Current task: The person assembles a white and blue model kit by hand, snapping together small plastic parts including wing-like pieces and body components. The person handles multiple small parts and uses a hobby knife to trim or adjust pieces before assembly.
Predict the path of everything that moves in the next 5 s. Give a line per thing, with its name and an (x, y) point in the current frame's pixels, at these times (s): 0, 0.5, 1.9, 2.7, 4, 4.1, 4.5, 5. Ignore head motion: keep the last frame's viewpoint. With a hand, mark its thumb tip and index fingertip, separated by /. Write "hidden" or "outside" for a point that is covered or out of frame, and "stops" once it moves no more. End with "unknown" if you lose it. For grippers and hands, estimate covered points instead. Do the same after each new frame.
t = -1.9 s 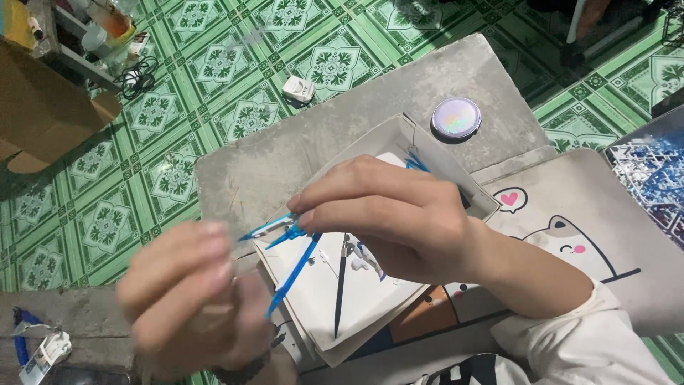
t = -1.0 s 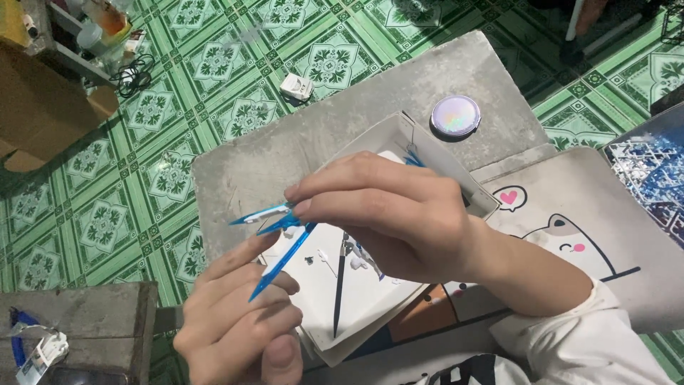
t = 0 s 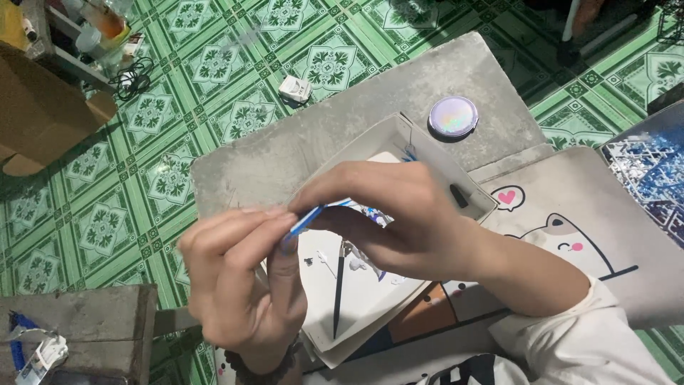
blue and white wing assembly: (308, 218) (321, 205) (288, 177) (292, 165) (266, 184) stops
left hand: (289, 231)/(287, 220) (298, 231)/(302, 220) (273, 178)/(280, 185) (264, 180)/(275, 168) (248, 184)/(260, 192) (244, 184)/(258, 191) (253, 189)/(258, 175) (276, 191)/(268, 199)
right hand: (316, 214)/(302, 208) (320, 214)/(321, 212) (319, 186)/(315, 202) (310, 165)/(289, 128) (295, 206)/(256, 168) (304, 205)/(254, 165) (296, 195)/(259, 157) (294, 205)/(255, 168)

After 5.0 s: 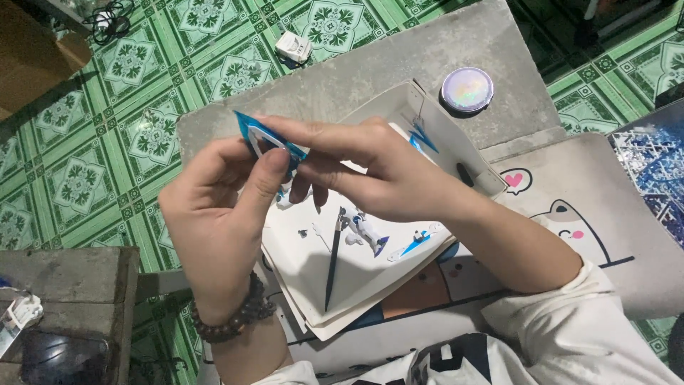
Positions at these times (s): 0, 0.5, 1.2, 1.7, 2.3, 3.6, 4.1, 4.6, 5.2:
blue and white wing assembly: (269, 143) (281, 139) (304, 142) (341, 127) (433, 225) (402, 290) stops
left hand: (281, 153)/(272, 162) (293, 153)/(293, 149) (312, 151)/(305, 140) (316, 172)/(318, 161) (304, 235)/(307, 238) (382, 318)/(387, 303) (380, 317)/(387, 307) (379, 312)/(386, 304) (374, 309)/(379, 305)
right hand: (301, 171)/(261, 124) (301, 158)/(276, 131) (313, 134)/(315, 140) (380, 154)/(387, 122) (445, 229)/(442, 194) (419, 298)/(419, 273) (413, 299)/(408, 271) (419, 281)/(399, 267) (415, 280)/(392, 269)

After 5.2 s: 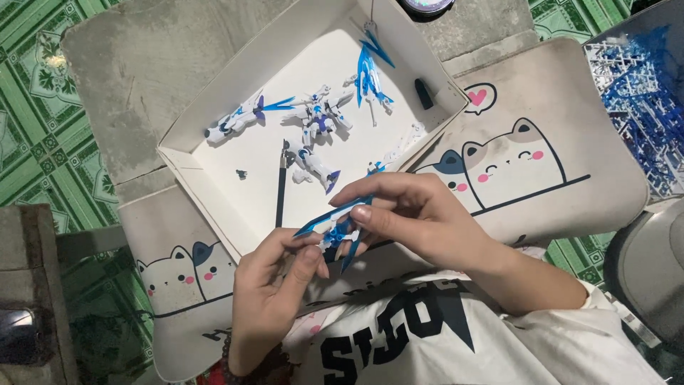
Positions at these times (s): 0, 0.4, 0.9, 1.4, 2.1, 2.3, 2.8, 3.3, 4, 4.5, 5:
blue and white wing assembly: (340, 226) (338, 208) (325, 219) (317, 215) (324, 229) (329, 233) (328, 230) (326, 230) (316, 228) (312, 232) (300, 223)
left hand: (315, 251)/(323, 245) (270, 234)/(292, 222) (306, 231)/(301, 199) (295, 223)/(299, 208) (313, 234)/(326, 229) (320, 237)/(326, 234) (297, 242)/(295, 206) (312, 239)/(318, 212) (316, 238)/(304, 217) (302, 254)/(297, 237) (299, 234)/(298, 239)
right hand: (354, 217)/(330, 206) (355, 203)/(339, 185) (335, 213)/(314, 183) (327, 230)/(318, 193) (332, 242)/(318, 209) (337, 247)/(323, 221) (340, 244)/(331, 208) (339, 239)/(323, 195) (338, 247)/(329, 196) (334, 252)/(315, 223) (334, 252)/(311, 221)

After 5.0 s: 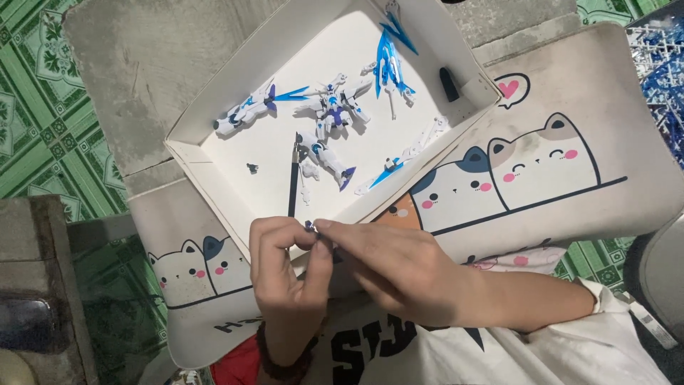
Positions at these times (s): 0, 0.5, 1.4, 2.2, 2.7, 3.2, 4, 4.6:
blue and white wing assembly: (316, 230) (324, 227) (324, 230) (327, 214) (324, 210) (326, 195) (341, 179) (360, 171)
left hand: (315, 241)/(313, 246) (325, 238)/(319, 238) (326, 233)/(310, 236) (312, 226)/(331, 218) (317, 220)/(330, 217) (314, 208)/(325, 208) (322, 215)/(314, 220) (296, 206)/(295, 195)
right hand: (352, 261)/(329, 230) (355, 255)/(337, 228) (357, 246)/(336, 225) (389, 240)/(331, 186) (384, 236)/(321, 176) (385, 225)/(325, 163) (358, 186)/(349, 134) (373, 186)/(365, 127)

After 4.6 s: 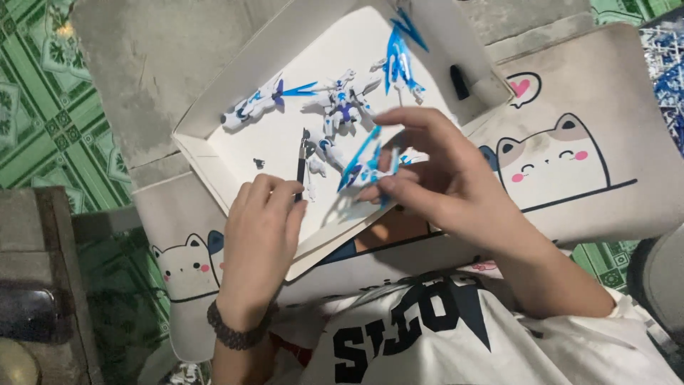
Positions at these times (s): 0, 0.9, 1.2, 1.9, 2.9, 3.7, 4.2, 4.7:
blue and white wing assembly: (369, 169) (363, 162) (357, 163) (359, 181) (365, 178) (394, 159) (392, 153) (384, 170)
thin white rod part: (310, 189) (287, 189) (282, 194) (330, 197) hidden (360, 181) (360, 174) (351, 197)
left hand: (301, 203)/(300, 192) (289, 191)/(292, 190) (293, 203)/(274, 173) (332, 207)/(325, 202) (347, 205)/(339, 192) (332, 190)/(324, 178) (349, 191)/(355, 175) (283, 207)/(260, 189)
right hand: (382, 184)/(374, 124) (377, 184)/(367, 147) (367, 195)/(371, 159) (368, 209)/(386, 190) (373, 189)/(398, 141) (412, 166)/(412, 123) (413, 170)/(424, 102) (403, 181)/(393, 139)

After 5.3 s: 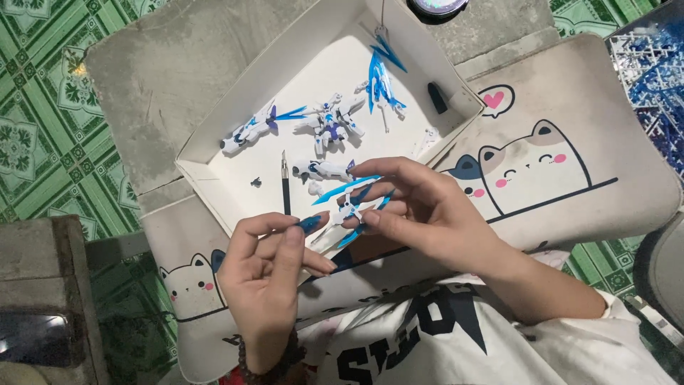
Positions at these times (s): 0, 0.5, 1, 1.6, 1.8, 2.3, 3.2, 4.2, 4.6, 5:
blue and white wing assembly: (351, 206) (358, 219) (356, 221) (355, 222) (356, 222) (359, 222) (346, 225) (349, 235) (352, 243) (366, 261)
thin white rod part: (325, 232) (337, 240) hidden hidden hidden hidden hidden hidden hidden hidden
small blue pointed part: (310, 224) (325, 230) (341, 237) (353, 229) (356, 228) (362, 228) hidden hidden hidden hidden
left hand: (296, 229)/(299, 226) (320, 252)/(317, 247) (326, 245)/(323, 242) (345, 248)/(348, 239) (352, 250)/(350, 240) (355, 246)/(353, 241) (345, 237)/(334, 223) (353, 238)/(344, 233) (354, 245)/(345, 238) (365, 258)/(350, 255)
right hand: (369, 218)/(354, 176) (372, 232)/(352, 213) (371, 238)/(353, 219) (373, 243)/(353, 189) (372, 242)/(352, 188) (377, 233)/(356, 193) (368, 227)/(352, 207) (370, 237)/(356, 209) (371, 244)/(376, 198) (382, 258)/(398, 229)

